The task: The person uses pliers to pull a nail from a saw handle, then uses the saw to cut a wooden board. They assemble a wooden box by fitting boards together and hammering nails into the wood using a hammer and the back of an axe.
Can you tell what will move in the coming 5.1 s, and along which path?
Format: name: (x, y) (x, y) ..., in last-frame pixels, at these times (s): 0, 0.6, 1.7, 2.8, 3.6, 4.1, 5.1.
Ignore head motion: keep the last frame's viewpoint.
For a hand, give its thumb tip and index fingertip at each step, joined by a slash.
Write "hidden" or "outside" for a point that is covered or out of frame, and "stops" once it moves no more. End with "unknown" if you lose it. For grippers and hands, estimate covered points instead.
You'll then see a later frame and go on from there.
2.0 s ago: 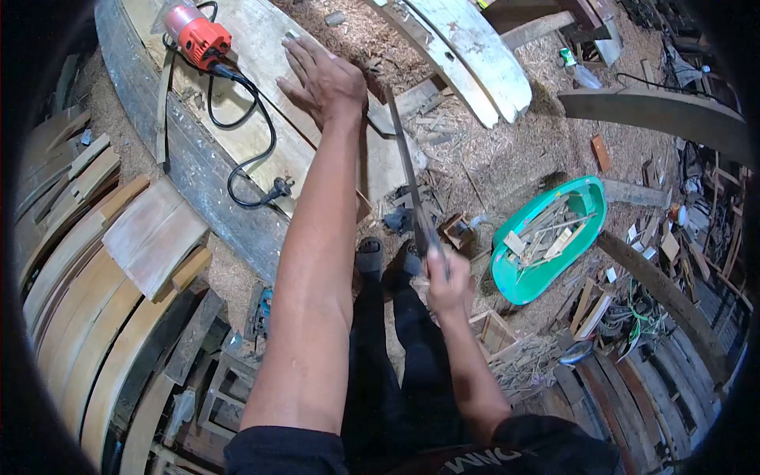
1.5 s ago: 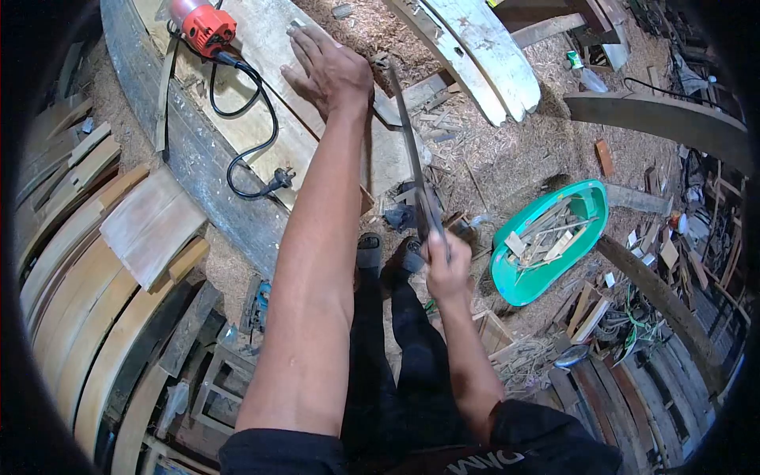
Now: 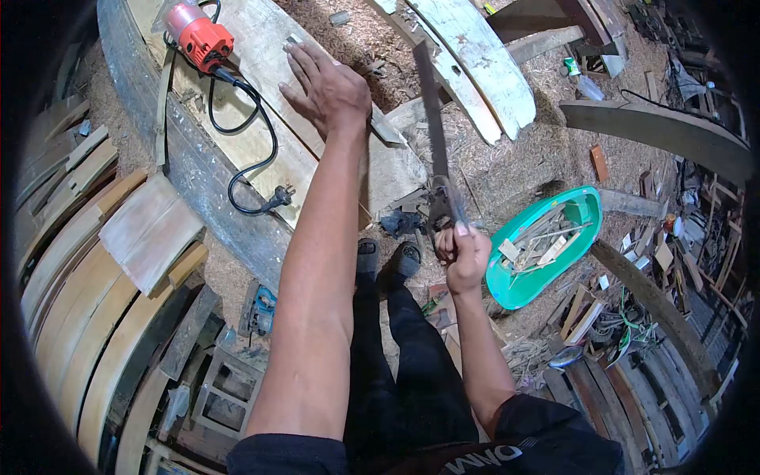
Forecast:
hand saw with dark handle: (439, 160) (417, 180) (424, 205) (414, 179) (416, 196) (415, 185) (417, 191)
right hand: (460, 223)/(454, 252) (438, 239)/(434, 261) (445, 263)/(439, 287) (435, 228)/(431, 254) (436, 258)/(430, 281) (438, 238)/(433, 266) (438, 246)/(433, 272)

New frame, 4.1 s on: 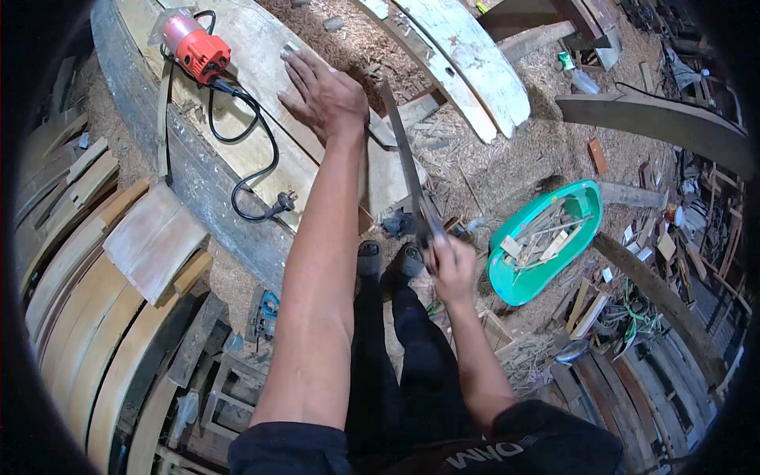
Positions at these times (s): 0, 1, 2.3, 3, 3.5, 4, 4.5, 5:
hand saw with dark handle: (414, 186) (416, 192) (418, 200) (416, 190) (412, 186) (415, 199) (412, 189) (417, 202)
right hand: (438, 237)/(435, 265) (438, 245)/(435, 271) (438, 257)/(434, 280) (439, 243)/(431, 266) (432, 240)/(426, 263) (433, 255)/(428, 279) (434, 238)/(427, 264) (436, 254)/(432, 279)

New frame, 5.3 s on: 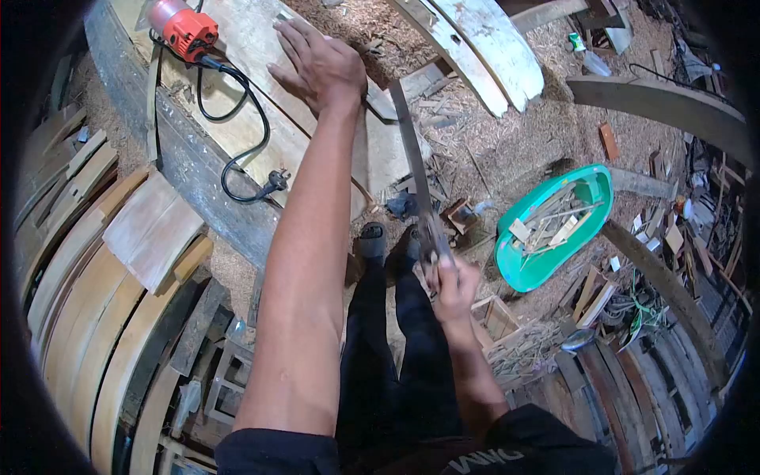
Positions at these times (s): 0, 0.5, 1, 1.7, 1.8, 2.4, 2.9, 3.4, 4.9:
hand saw with dark handle: (423, 191) (407, 137) (423, 192) (419, 186) (406, 132) (428, 176) (421, 140) (435, 180) (418, 142)
right hand: (439, 246)/(434, 270) (428, 196)/(423, 223) (439, 246)/(434, 269) (439, 249)/(433, 277) (433, 202)/(428, 233) (453, 239)/(446, 267) (456, 190)/(454, 222) (465, 237)/(458, 261) (448, 195)/(450, 193)

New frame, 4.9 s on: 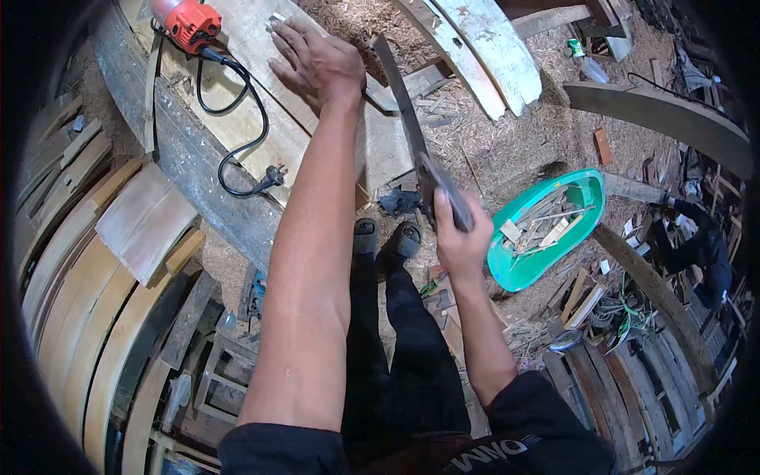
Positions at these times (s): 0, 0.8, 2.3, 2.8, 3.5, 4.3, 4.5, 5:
hand saw with dark handle: (417, 142) (425, 171) (467, 137) (417, 234) outside hidden hidden hidden
left hand: (328, 34)/(293, 16) (326, 35)/(290, 18) (330, 36)/(294, 18) (370, 126)/(398, 121) unknown
right hand: (444, 196)/(446, 194) (441, 226)/(446, 220) (509, 200)/(481, 204) (471, 281)/(450, 300) outside unknown

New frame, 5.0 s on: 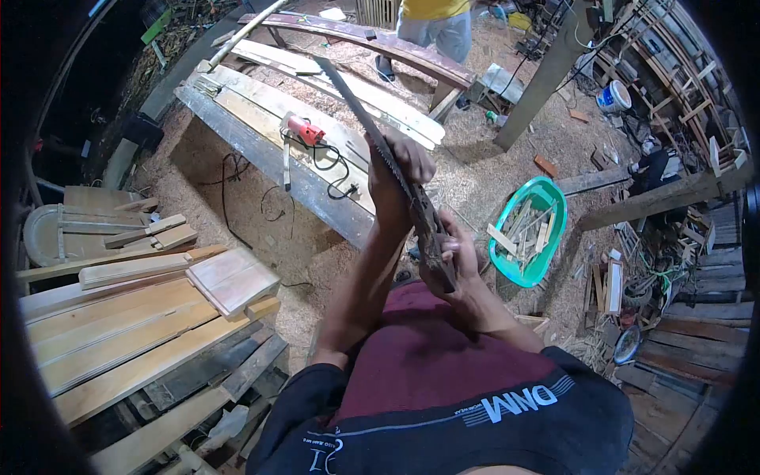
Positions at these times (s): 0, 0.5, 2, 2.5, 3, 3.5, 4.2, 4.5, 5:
hand saw with dark handle: (401, 180) (401, 202) (410, 200) (404, 212) (400, 211) (403, 214) (378, 196) (369, 192) (367, 177)
left hand: (378, 140)/(400, 161) (379, 151)/(402, 184) (390, 160)/(406, 195) (374, 174)/(399, 208) (372, 174)/(393, 209) (372, 165)/(399, 198) (332, 158)/(359, 157) (334, 159)/(362, 157) (329, 142)/(357, 152)
right hand: (446, 210)/(428, 217) (421, 231)/(415, 215) (423, 234)/(428, 230) (423, 239)/(413, 224) (421, 240)/(410, 228) (431, 230)/(412, 223) (423, 245)/(426, 230) (418, 243)/(423, 229) (418, 231)/(420, 219)

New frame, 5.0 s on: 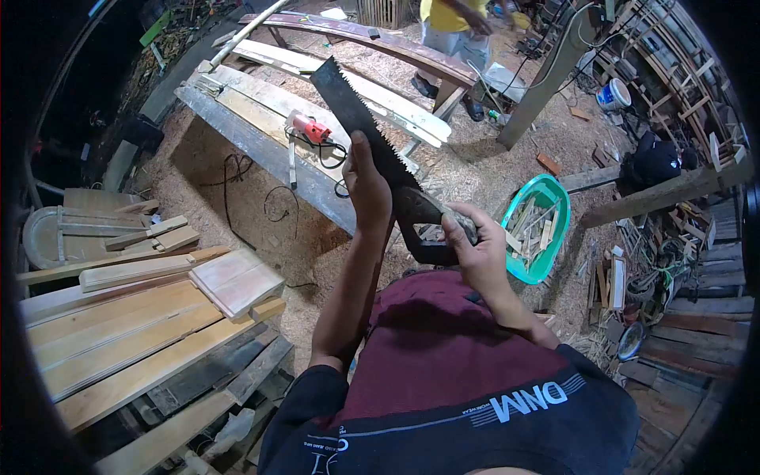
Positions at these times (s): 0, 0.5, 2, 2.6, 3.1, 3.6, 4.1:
hand saw with dark handle: (392, 169) (406, 192) (420, 195) (422, 201) (392, 183) (414, 163) (415, 173)
left hand: (354, 133)/(381, 143) (381, 150)/(405, 172) (406, 161)/(427, 191) (407, 168)/(430, 195) (377, 180)/(390, 183) (393, 159)/(391, 162) (384, 149)/(369, 142)
right hand: (445, 223)/(445, 211) (448, 204)/(446, 190) (436, 220)/(434, 215) (438, 219)/(436, 213) (422, 243)/(430, 207) (424, 191)/(432, 191) (427, 188)/(425, 197)

